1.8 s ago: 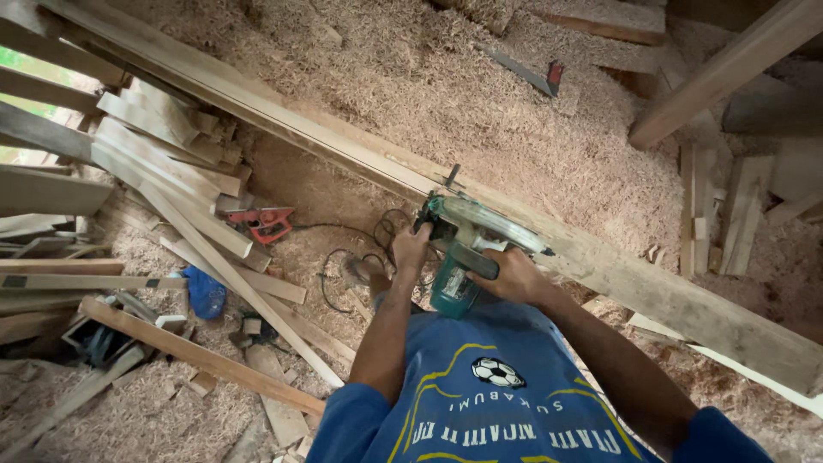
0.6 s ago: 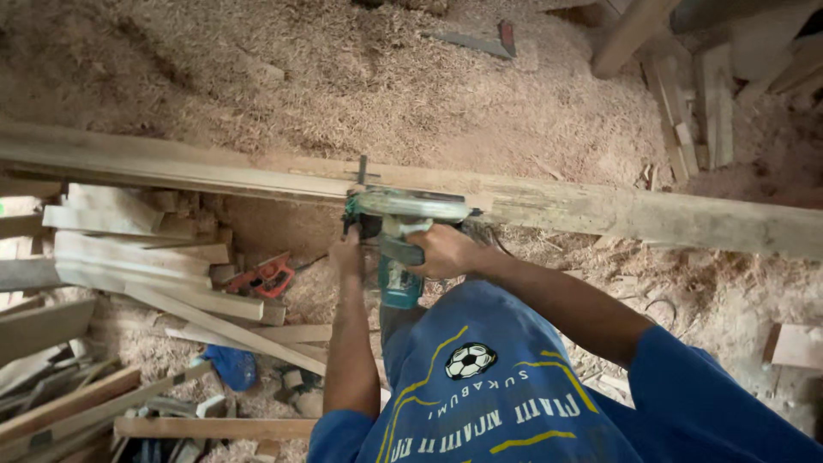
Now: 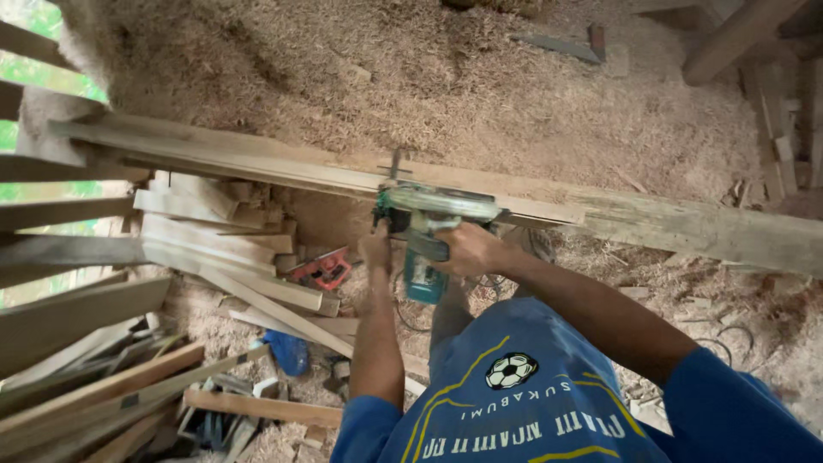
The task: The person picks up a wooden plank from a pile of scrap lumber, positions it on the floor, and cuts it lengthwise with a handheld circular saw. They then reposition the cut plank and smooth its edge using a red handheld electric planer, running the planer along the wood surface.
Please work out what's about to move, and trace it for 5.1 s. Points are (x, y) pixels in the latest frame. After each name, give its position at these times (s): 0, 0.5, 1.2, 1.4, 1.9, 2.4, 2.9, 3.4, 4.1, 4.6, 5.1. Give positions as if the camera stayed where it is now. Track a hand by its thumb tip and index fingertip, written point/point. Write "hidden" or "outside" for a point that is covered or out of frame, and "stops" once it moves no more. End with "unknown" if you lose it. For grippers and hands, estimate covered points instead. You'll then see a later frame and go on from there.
teal circular saw: (431, 229) (359, 213) (334, 201) (335, 202) (342, 209) (305, 205) (260, 198) (211, 192) (158, 181) (132, 175) (71, 163)
left hand: (385, 214)/(384, 221) (321, 200)/(323, 202) (297, 184)/(310, 203) (299, 183)/(305, 190) (306, 197)/(315, 204) (269, 199)/(275, 197) (229, 191)/(244, 191) (178, 181)/(190, 196) (120, 165)/(138, 184) (99, 163)/(116, 172) (44, 148)/(61, 166)
right hand: (435, 267)/(439, 246) (350, 247)/(363, 232) (331, 227)/(340, 211) (333, 231)/(341, 213) (337, 240)/(352, 226) (281, 238)/(294, 215) (232, 229)/(253, 223) (186, 225)/(206, 209) (130, 214)/(150, 194) (95, 206)/(122, 193) (17, 188)/(45, 176)

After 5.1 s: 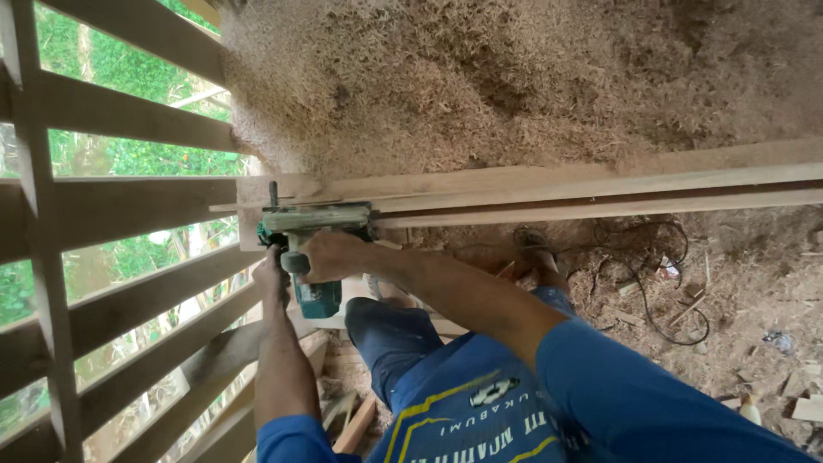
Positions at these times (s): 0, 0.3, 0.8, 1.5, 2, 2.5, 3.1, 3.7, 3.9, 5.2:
teal circular saw: (314, 244) (326, 251) (650, 214) outside (822, 205) (739, 211) (578, 228) (644, 392) (665, 418) (618, 462)
narrow pale wood strip: (566, 212) (566, 212) (566, 212) (507, 254) outside outside (585, 424) stops
left hand: (273, 236)/(287, 251) (274, 258)/(285, 276) (518, 226)/(506, 220) (555, 258)/(555, 259) outside outside (788, 425)/(803, 423) outside outside outside
right hand: (301, 285)/(309, 265) (351, 292)/(352, 269) (678, 267)/(683, 242) outside outside (753, 238)/(740, 227) (593, 251)/(592, 239) (692, 431)/(687, 424) (712, 461)/(709, 455) outside

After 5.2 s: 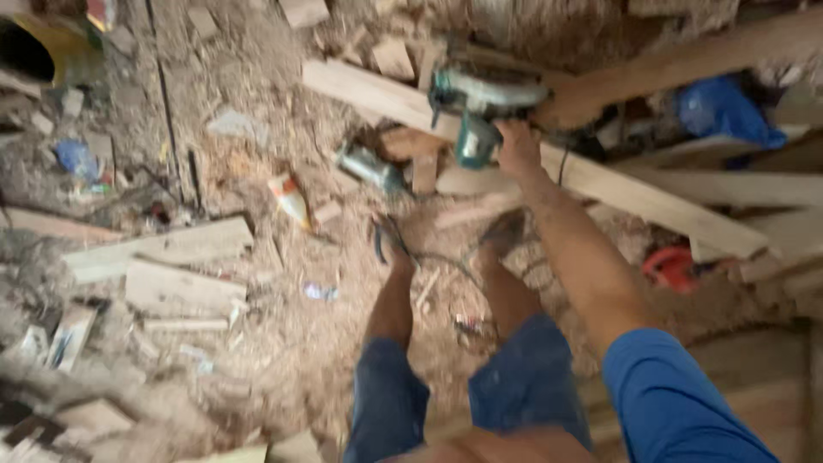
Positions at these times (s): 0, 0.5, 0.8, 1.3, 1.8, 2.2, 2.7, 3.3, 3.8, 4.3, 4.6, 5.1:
teal circular saw: (482, 105) (499, 109) stops
red electric planer: (671, 268) (671, 268) (671, 268) (671, 268) (671, 268) (681, 270) (663, 355) outside outside outside outside outside
narrow pale wood strip: (566, 170) (566, 170) (566, 170) (566, 170) (566, 170) (566, 170) (617, 163) (593, 145) stops
right hand: (493, 134)/(486, 108) (572, 382)/(572, 380) outside (540, 455)/(556, 444) (660, 283)/(691, 275) (650, 254)/(677, 251) (668, 356)/(672, 350) outside outside outside outside outside

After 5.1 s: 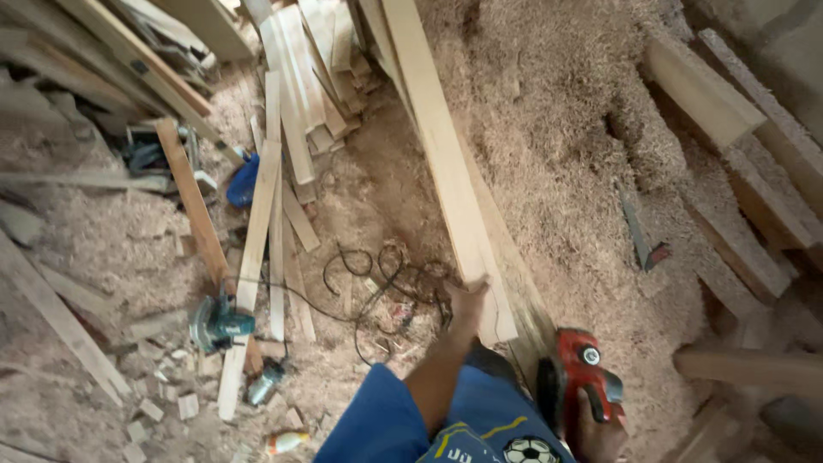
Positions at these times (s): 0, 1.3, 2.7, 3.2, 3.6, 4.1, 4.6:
red electric planer: (581, 386) (578, 377) (580, 387) (550, 383) (495, 290) (445, 170) (472, 152)
wide pale wooden plank: (445, 167) (427, 171) (459, 184) (436, 135) stops
left hand: (491, 283)/(460, 275) (473, 275)/(454, 279) (496, 247)/(462, 215) (390, 391)/(383, 390) (385, 404)/(380, 407) (363, 374)/(365, 381) (309, 270)/(311, 267)
right hand: (578, 398)/(580, 378) (586, 367)/(594, 379) (583, 391)/(585, 401) (558, 396)/(563, 409) (494, 288)/(504, 301) (435, 162)/(444, 170) (442, 187)/(454, 169)

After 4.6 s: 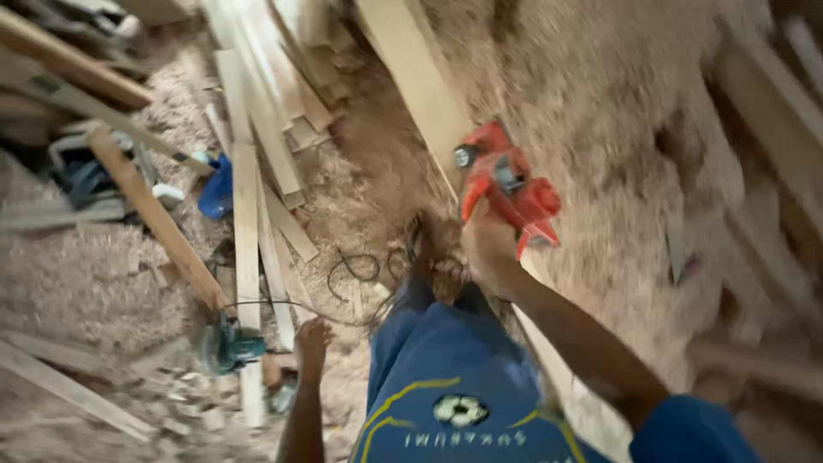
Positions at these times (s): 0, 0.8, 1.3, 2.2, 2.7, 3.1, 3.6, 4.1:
red electric planer: (508, 186) (485, 225) (487, 228) (528, 247) (528, 286) (528, 292) (525, 276) (533, 305)
left hand: (324, 316)/(325, 309) (356, 342)/(355, 344) (361, 329)/(360, 330) (370, 322)/(373, 323) (388, 353)/(384, 357) (428, 411)/(422, 409) (445, 439)/(446, 437) (430, 459)/(434, 457)
right hand: (471, 224)/(484, 202) (454, 250)/(462, 238) (456, 251)/(461, 247) (534, 264)/(543, 247) (542, 287)/(544, 286) (538, 262)/(544, 269) (544, 239)/(557, 220) (549, 255)/(550, 250)

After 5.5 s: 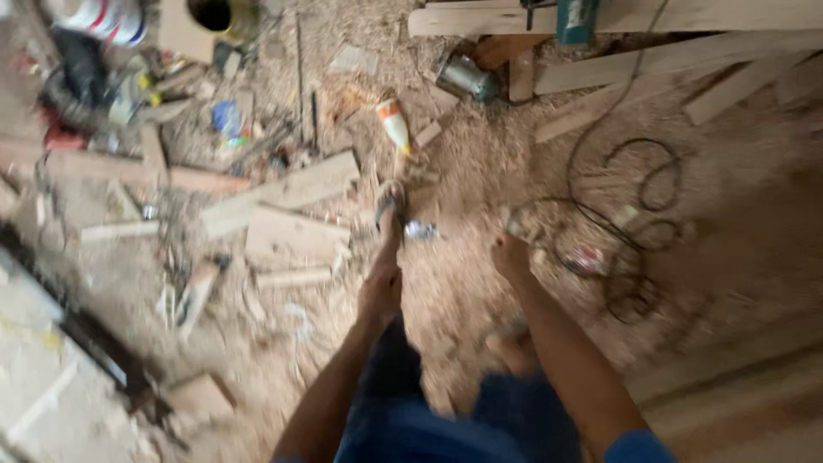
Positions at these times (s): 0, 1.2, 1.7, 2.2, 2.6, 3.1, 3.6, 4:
left hand: (399, 274)/(398, 268) (566, 359)/(570, 354) outside outside outside outside outside outside
right hand: (488, 234)/(495, 232) (604, 365)/(599, 362) outside outside outside outside outside outside

